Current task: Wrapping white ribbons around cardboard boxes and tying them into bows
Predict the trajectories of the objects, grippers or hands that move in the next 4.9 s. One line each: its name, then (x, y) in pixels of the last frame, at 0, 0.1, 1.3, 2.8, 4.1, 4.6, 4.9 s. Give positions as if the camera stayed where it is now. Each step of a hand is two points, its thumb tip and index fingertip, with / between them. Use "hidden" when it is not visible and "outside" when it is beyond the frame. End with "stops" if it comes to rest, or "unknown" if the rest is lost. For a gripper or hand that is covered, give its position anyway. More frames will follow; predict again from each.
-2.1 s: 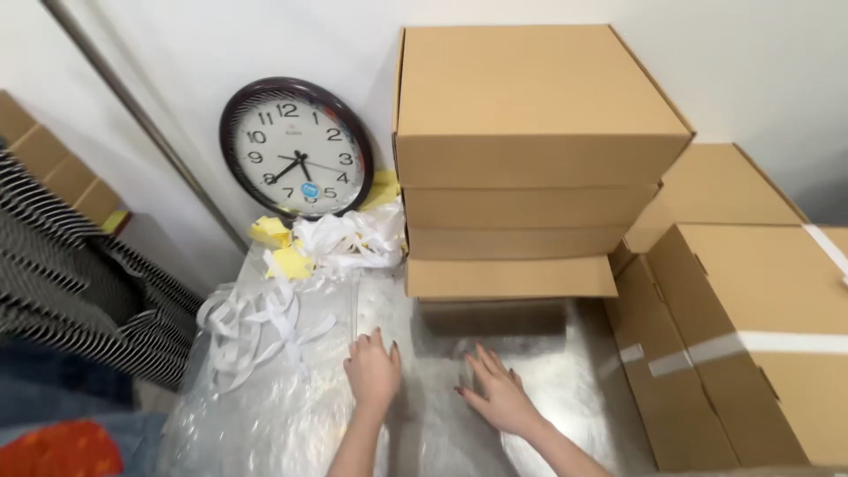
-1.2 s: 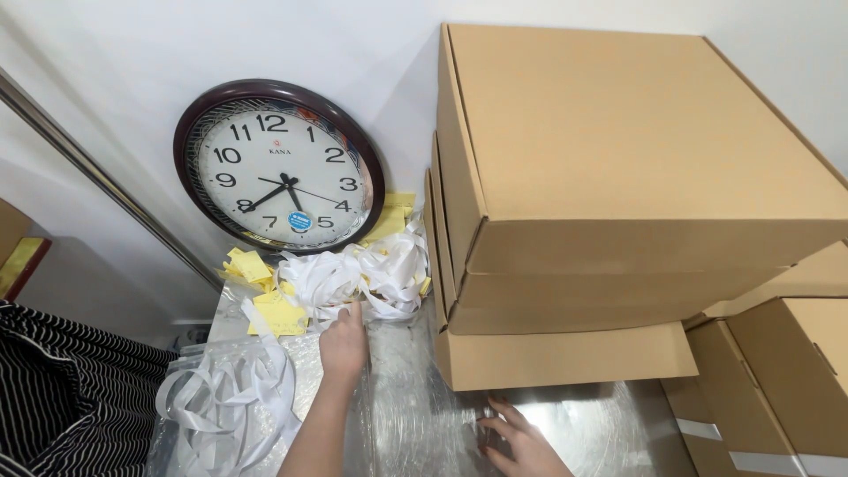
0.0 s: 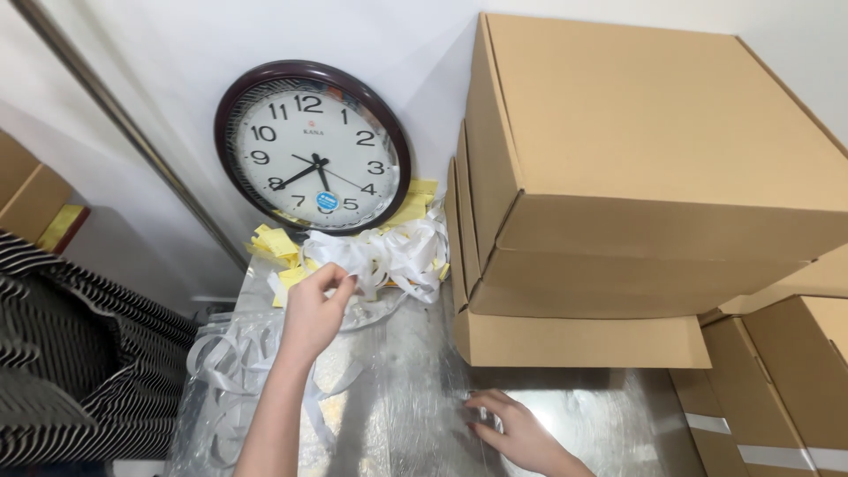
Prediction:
long white ribbon: (360, 294) (369, 303) outside (584, 471) outside (502, 449) (510, 435)
left hand: (353, 279)/(350, 296) (364, 293)/(366, 311) outside outside outside outside outside/(433, 456)
right hand: (476, 425)/(465, 408) (463, 424)/(455, 396) (725, 437)/(700, 450) (724, 400)/(716, 419) (763, 364)/(757, 391) (709, 372)/(708, 404) (717, 406)/(721, 438)

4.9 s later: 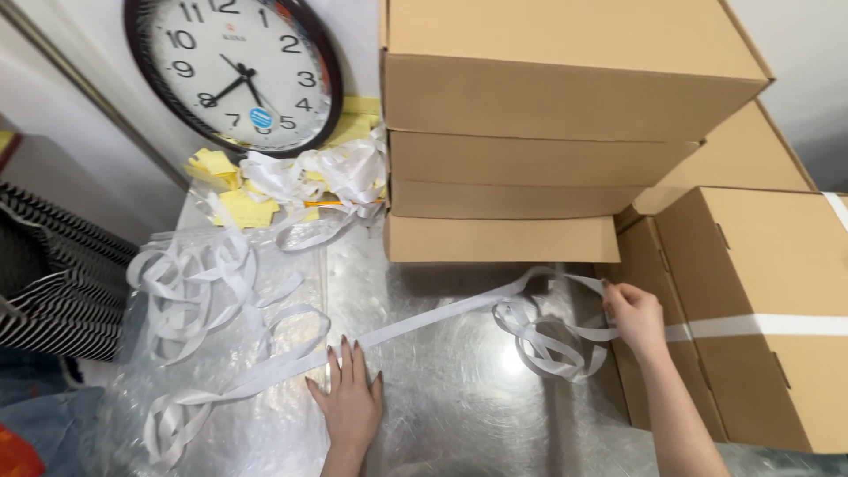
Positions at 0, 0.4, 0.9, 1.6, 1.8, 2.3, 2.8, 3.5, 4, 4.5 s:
long white ribbon: (424, 319) (433, 315) (434, 319) (436, 371) (446, 366) (451, 371) (456, 358) (448, 358) (446, 352) (451, 336)
left hand: (377, 373)/(355, 340) (349, 360)/(345, 339) (326, 350)/(333, 350) (310, 375)/(299, 321) (352, 373)/(352, 327) (376, 378)/(364, 341) (370, 367)/(351, 333) (349, 354)/(335, 323) (348, 350)/(325, 321) (351, 344)/(322, 318)
right hand: (609, 286)/(609, 312) (610, 309)/(611, 329) (616, 311)/(622, 333) (556, 351)/(555, 357) (533, 350)/(534, 328) (608, 293)/(605, 291) (542, 363)/(537, 337) (553, 357)/(550, 362) (516, 407)/(535, 371) (530, 354)/(547, 324)

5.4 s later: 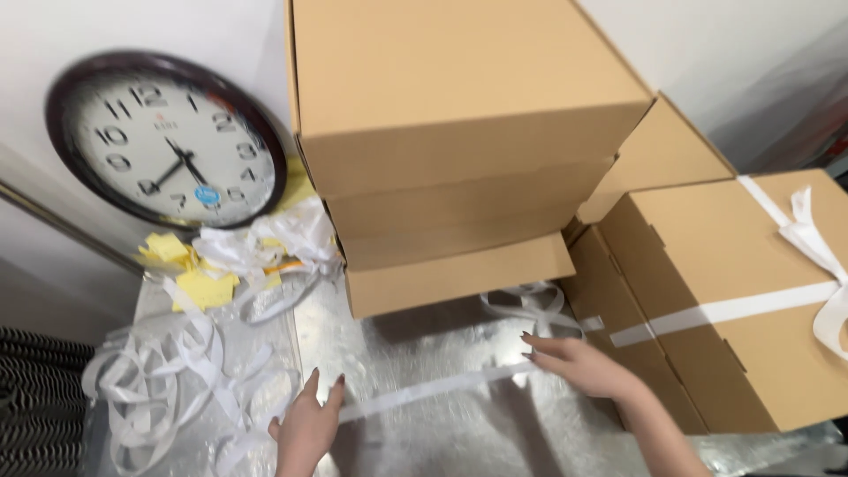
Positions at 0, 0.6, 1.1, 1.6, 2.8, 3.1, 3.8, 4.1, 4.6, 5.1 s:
long white ribbon: (431, 388) (431, 388) (431, 388) (431, 388) (431, 388) (431, 388) (431, 388) (431, 388) (431, 388) (557, 329)
brown cardboard box: (464, 82) (453, 71) (456, 80) (468, 143) outside outside (433, 457) (428, 441) (430, 422) (430, 422)
left hand: (339, 379)/(317, 372) (295, 51)/(285, 92) (318, 80)/(322, 86) (297, 231)/(312, 224) unknown
right hand: (534, 356)/(522, 339) (636, 51)/(663, 62) (628, 71)/(617, 77) (694, 163)/(671, 159) outside outside outside/(571, 434) outside/(564, 426) (572, 374)/(570, 382) (553, 355)/(559, 363)

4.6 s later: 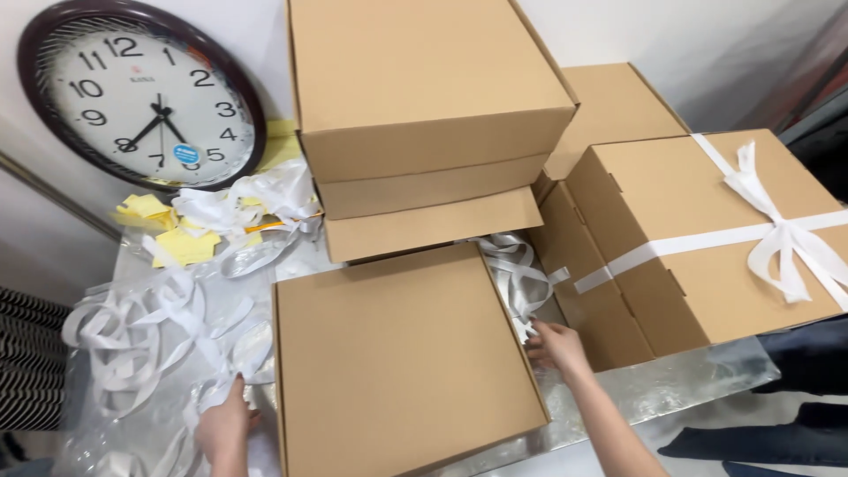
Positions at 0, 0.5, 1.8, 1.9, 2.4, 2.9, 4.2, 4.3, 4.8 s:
long white ribbon: (517, 285) (520, 281) (525, 299) (527, 294) (497, 227) (293, 253) (415, 319) (423, 317) (448, 313)
left hand: (239, 377)/(255, 415) (248, 377)/(244, 400) (163, 331)/(209, 337) (165, 321)/(214, 328) (222, 277)/(273, 290) (138, 282)/(188, 288) (453, 194)/(446, 167) (415, 218)/(409, 216) (350, 334)/(340, 314)
right hand: (534, 320)/(533, 329) (520, 307)/(525, 315) (553, 270)/(548, 250) (561, 260)/(553, 242) (492, 155)/(461, 141) (117, 210)/(69, 204) (533, 227)/(513, 271) (570, 222)/(550, 262) (638, 210)/(609, 247)

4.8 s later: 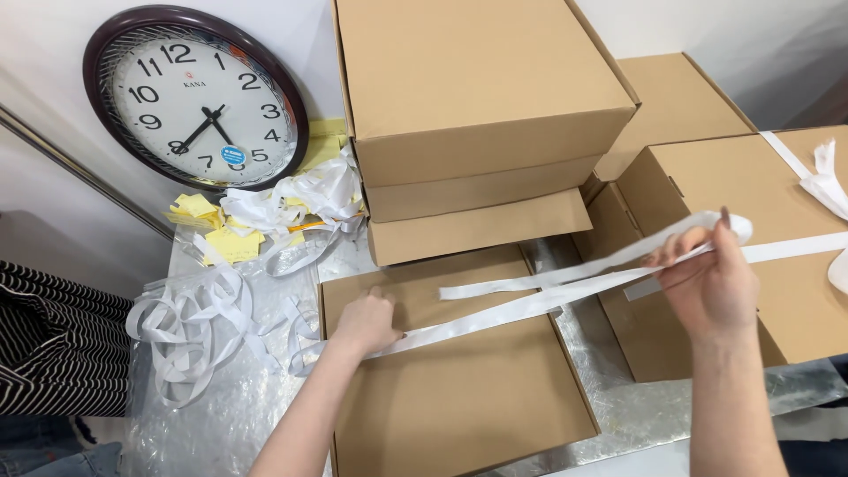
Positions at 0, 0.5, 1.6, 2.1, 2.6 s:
long white ribbon: (497, 315) (501, 312) (434, 326) (416, 330) (427, 332)
left hand: (399, 334)/(388, 314) (383, 346)/(381, 339) (364, 335)/(364, 339) (347, 339)/(345, 350) (344, 361)/(340, 373)
right hand: (718, 217)/(685, 256) (723, 202)/(696, 225) (493, 326)/(492, 313) (501, 319)/(494, 306) (520, 299)/(524, 307)

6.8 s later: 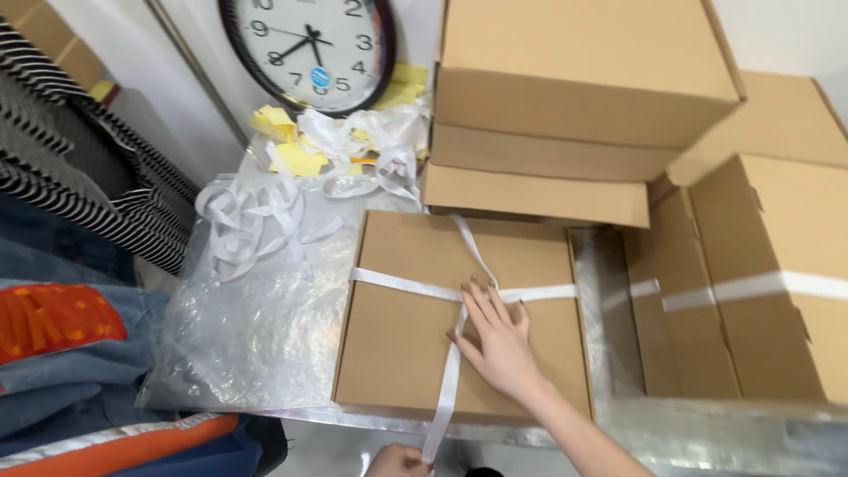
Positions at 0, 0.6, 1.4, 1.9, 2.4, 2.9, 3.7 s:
left hand: (434, 465)/(427, 476) (432, 466)/outside (454, 468)/(445, 469) (390, 430)/(389, 434) (346, 297)/(323, 277) (352, 287)/(338, 265) (353, 286)/(352, 272)
right hand: (453, 335)/(462, 289) (451, 348)/(461, 310) (440, 341)/(454, 304) (457, 339)/(466, 299) (567, 367)/(594, 350) (580, 315)/(586, 309) (570, 287)/(551, 296)

